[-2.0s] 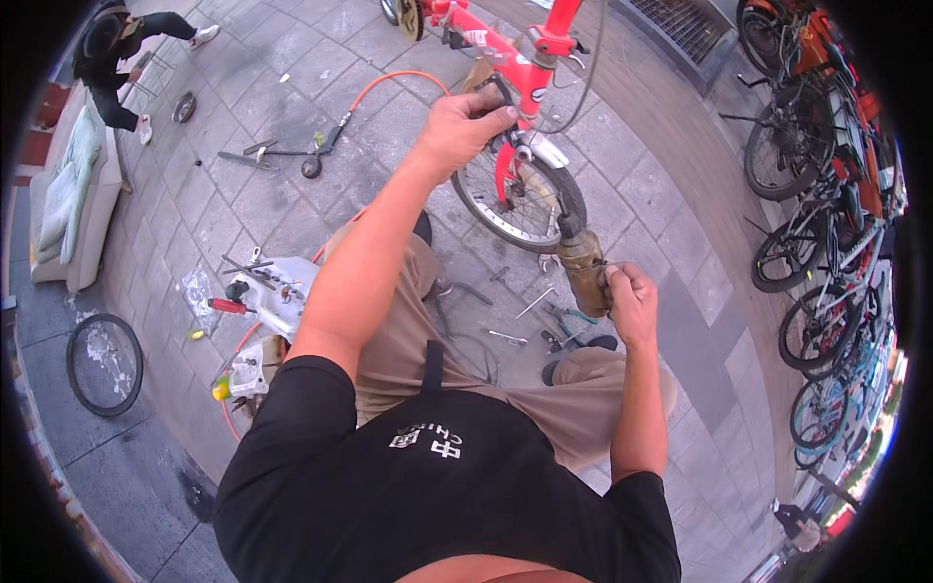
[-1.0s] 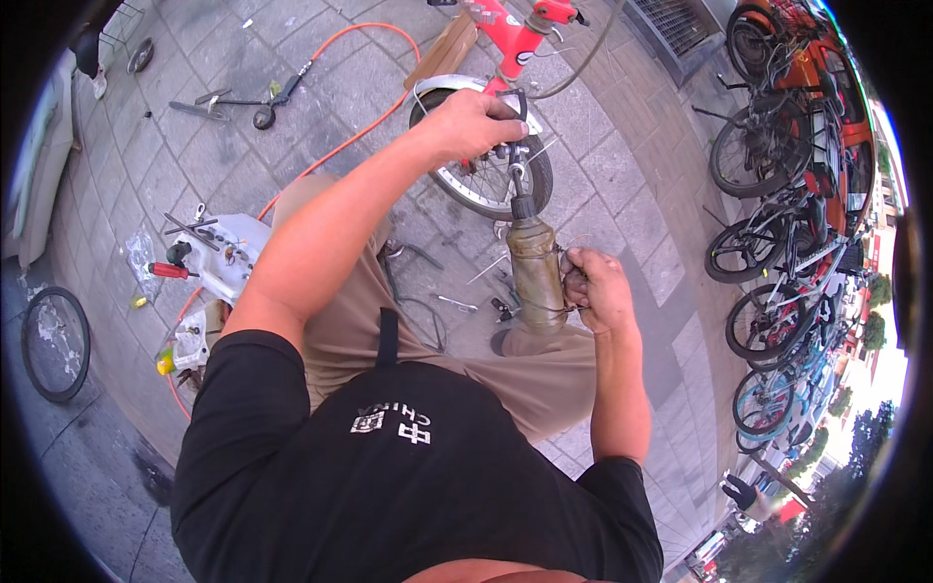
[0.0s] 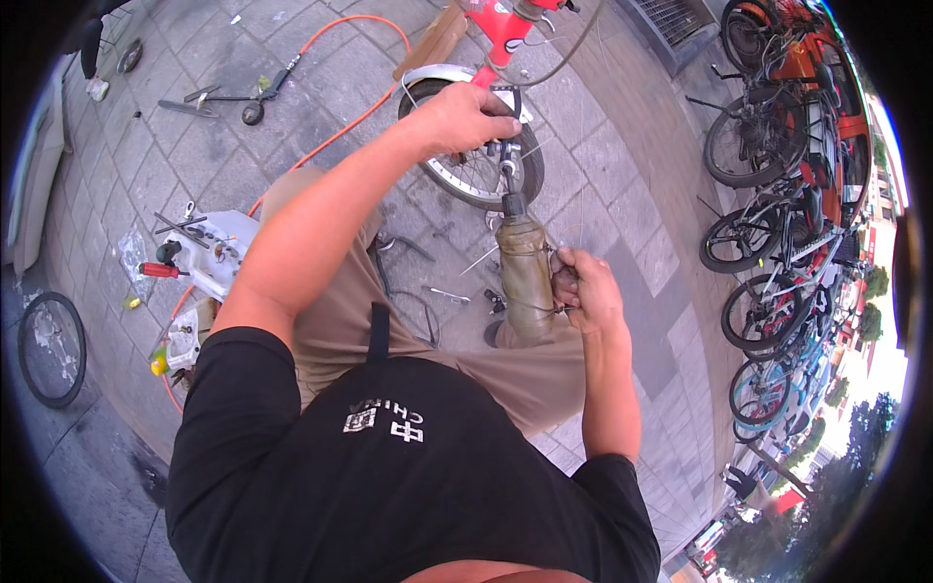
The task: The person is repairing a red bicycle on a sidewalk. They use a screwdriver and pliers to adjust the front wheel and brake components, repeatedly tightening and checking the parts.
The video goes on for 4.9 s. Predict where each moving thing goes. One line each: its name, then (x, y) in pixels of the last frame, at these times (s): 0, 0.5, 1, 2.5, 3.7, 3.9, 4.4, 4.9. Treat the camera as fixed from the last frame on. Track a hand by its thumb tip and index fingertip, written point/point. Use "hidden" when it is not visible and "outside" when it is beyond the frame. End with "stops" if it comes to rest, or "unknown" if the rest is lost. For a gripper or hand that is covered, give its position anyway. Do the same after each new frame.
dirty plastic oil bottle with nozzle: (525, 271) (565, 251) (613, 266) (608, 281) stops
black bicycle brake caliper: (509, 136) (503, 133) (482, 125) (513, 170) (489, 144) (486, 143) stops
left hand: (514, 129)/(506, 124) (512, 125)/(505, 123) (490, 114)/(487, 112) (502, 178)/(503, 164) (488, 147)/(487, 168) (483, 146)/(487, 165) (482, 154)/(483, 166) (470, 153)/(470, 167)
right hand: (565, 251)/(560, 268) (599, 256)/(585, 262) (604, 266)/(599, 267) (507, 179)/(497, 176) (492, 153)/(490, 146) (493, 152)/(491, 144) (492, 150)/(488, 143) (488, 144)/(486, 146)

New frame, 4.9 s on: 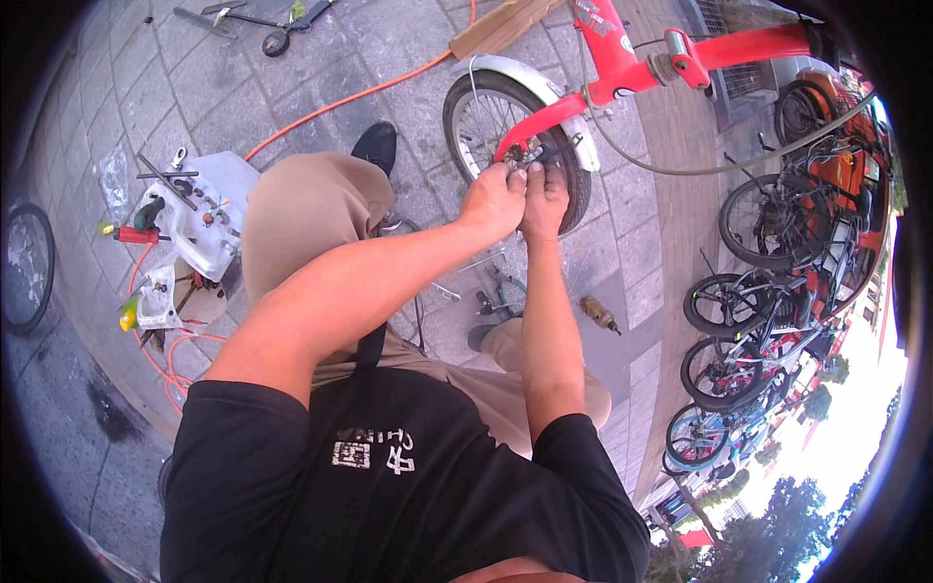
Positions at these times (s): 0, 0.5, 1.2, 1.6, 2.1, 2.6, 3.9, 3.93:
black bicycle brake caliper: (531, 157) (524, 155) (527, 156) (534, 155) (536, 155) (555, 150) (562, 150) (563, 150)
left hand: (519, 172)/(511, 182) (511, 169)/(504, 180) (507, 170)/(502, 179) (511, 166)/(504, 173) (519, 173)/(501, 161) (534, 170)/(514, 125) stops
right hand: (538, 164)/(532, 161) (532, 158)/(526, 155) (534, 160)/(527, 156) (531, 163)/(524, 159) (534, 160)/(530, 163) (580, 144)/(595, 137) stops

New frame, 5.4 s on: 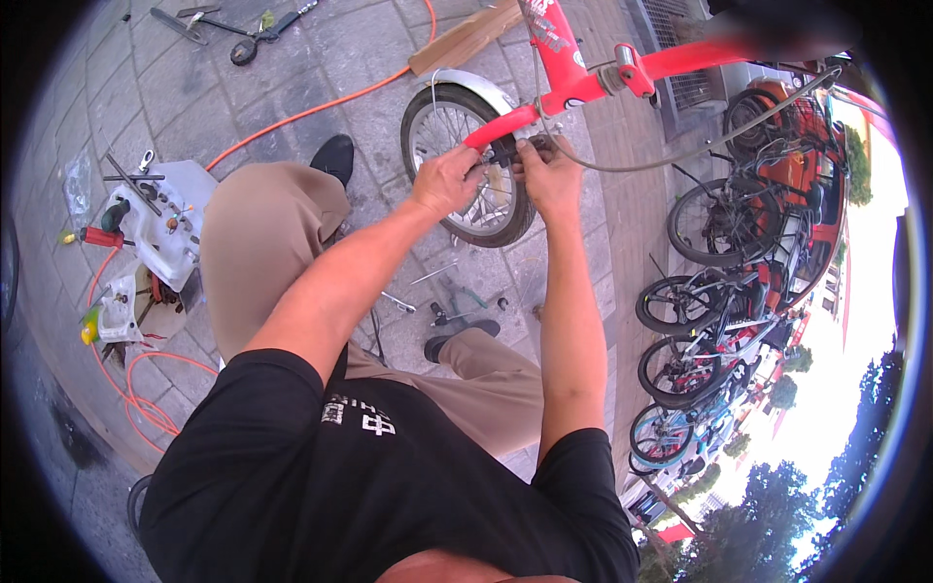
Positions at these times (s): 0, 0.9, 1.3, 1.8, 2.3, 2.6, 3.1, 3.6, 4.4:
black bicycle brake caliper: (506, 150) (503, 150) (505, 149) (504, 150) (502, 148) (492, 151) (482, 146) (479, 136) (472, 134)
left hand: (485, 168)/(476, 161) (482, 168)/(473, 162) (481, 170)/(473, 164) (483, 166)/(474, 159) (478, 164)/(471, 162) (476, 165)/(471, 167) (461, 158)/(451, 159) (454, 148)/(443, 148) (457, 143)/(450, 145)
right hand: (521, 143)/(528, 146) (523, 143)/(533, 145) (523, 143)/(533, 145) (520, 146)/(530, 147) (520, 145)/(530, 145) (509, 147)/(518, 146) (513, 134)/(514, 130) (514, 127)/(504, 132) (501, 136)/(499, 121)

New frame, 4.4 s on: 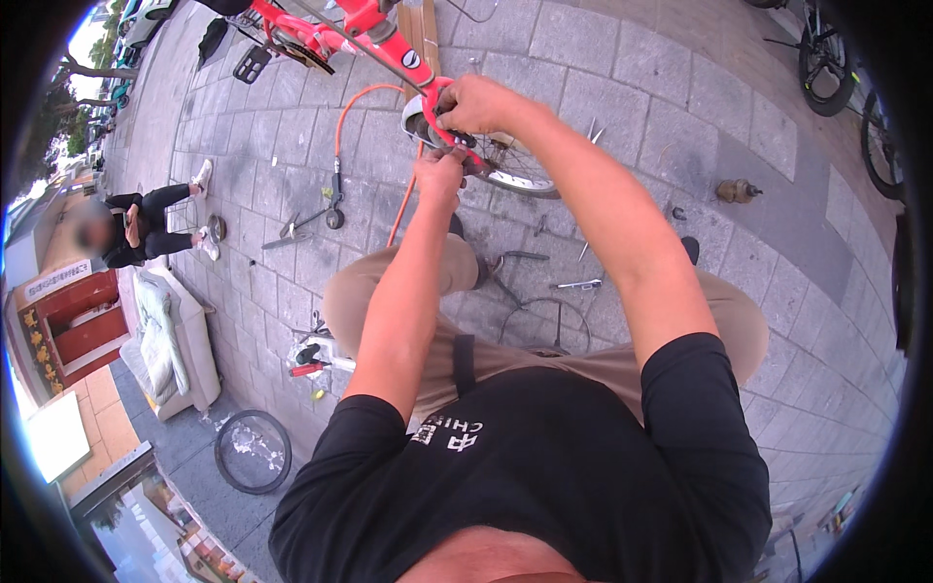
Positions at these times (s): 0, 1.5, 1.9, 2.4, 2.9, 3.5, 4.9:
black bicycle brake caliper: (450, 134) (442, 151) (443, 156) (446, 152) (445, 156) (464, 147) (484, 114)
left hand: (462, 146)/(464, 150) (437, 156)/(428, 145) (439, 162)/(432, 149) (442, 165)/(434, 144) (435, 179)/(424, 161) (446, 161)/(450, 167) (488, 145)/(500, 151)
right hand: (443, 121)/(444, 110) (460, 165)/(458, 154) (461, 166)/(458, 161) (466, 162)/(466, 154) (466, 162)/(466, 153) (476, 144)/(481, 136) (478, 98)/(490, 99)

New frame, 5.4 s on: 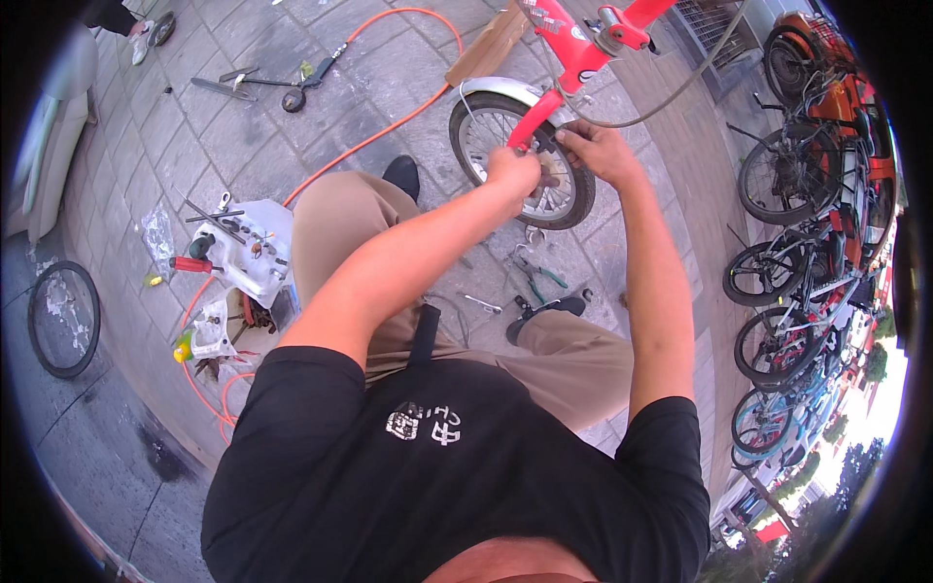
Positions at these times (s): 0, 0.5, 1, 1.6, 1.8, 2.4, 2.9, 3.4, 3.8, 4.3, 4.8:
black bicycle brake caliper: (547, 138) (541, 140) (547, 141) (544, 139) (546, 144) (546, 170) (529, 170) (518, 169) (524, 170) stops
left hand: (537, 153)/(542, 159) (523, 167)/(527, 173) (528, 163)/(535, 175) (526, 167)/(525, 170) (533, 171)/(533, 172) (526, 174)/(527, 175) (510, 168)/(510, 175) (509, 168)/(497, 172) (516, 176)/(500, 165) (509, 158)/(504, 158) (504, 163)/(503, 164)
right hand: (560, 135)/(563, 135) (557, 138)/(560, 136) (557, 137)/(558, 142) (559, 137)/(558, 142) (558, 139)/(563, 146) (565, 191)/(563, 181) (544, 184)/(540, 176) (529, 188)/(530, 178) (535, 192)/(535, 183) (537, 194)/(536, 184) (538, 199)/(537, 189)

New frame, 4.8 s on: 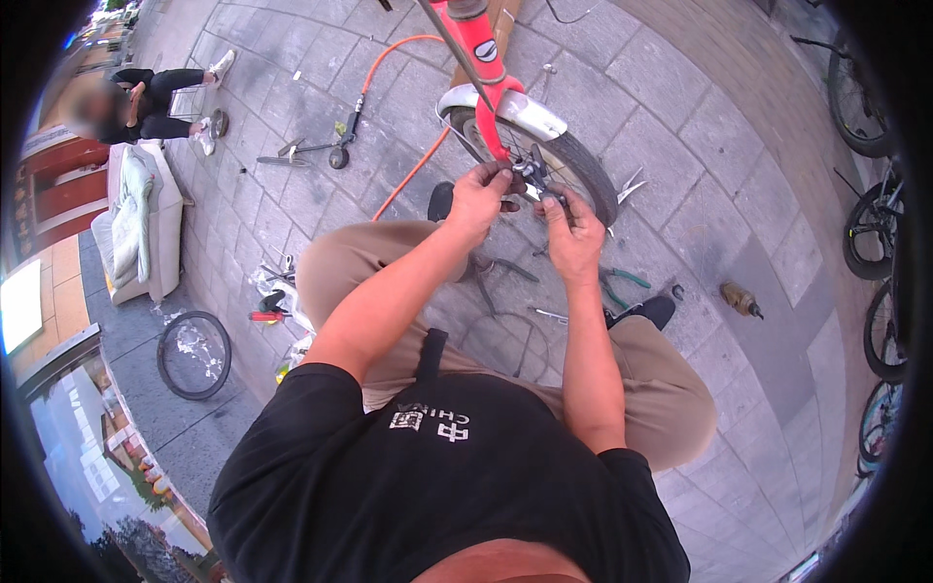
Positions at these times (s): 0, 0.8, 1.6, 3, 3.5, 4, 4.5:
black bicycle brake caliper: (534, 175) (465, 218) (494, 238) (295, 384) (264, 416) (271, 495) (301, 485)
left hand: (508, 171)/(513, 169) (460, 185)/(490, 220) (497, 259)/(511, 253) (294, 392)/(311, 392) (261, 425)/(275, 422) (271, 506)/(275, 495) (296, 492)/(295, 480)
right hand: (548, 202)/(549, 189) (636, 226)/(630, 229) (615, 258)/(617, 263) (201, 275)/(204, 254) (177, 314)/(177, 281) (202, 306)/(206, 287) (239, 330)/(243, 316)

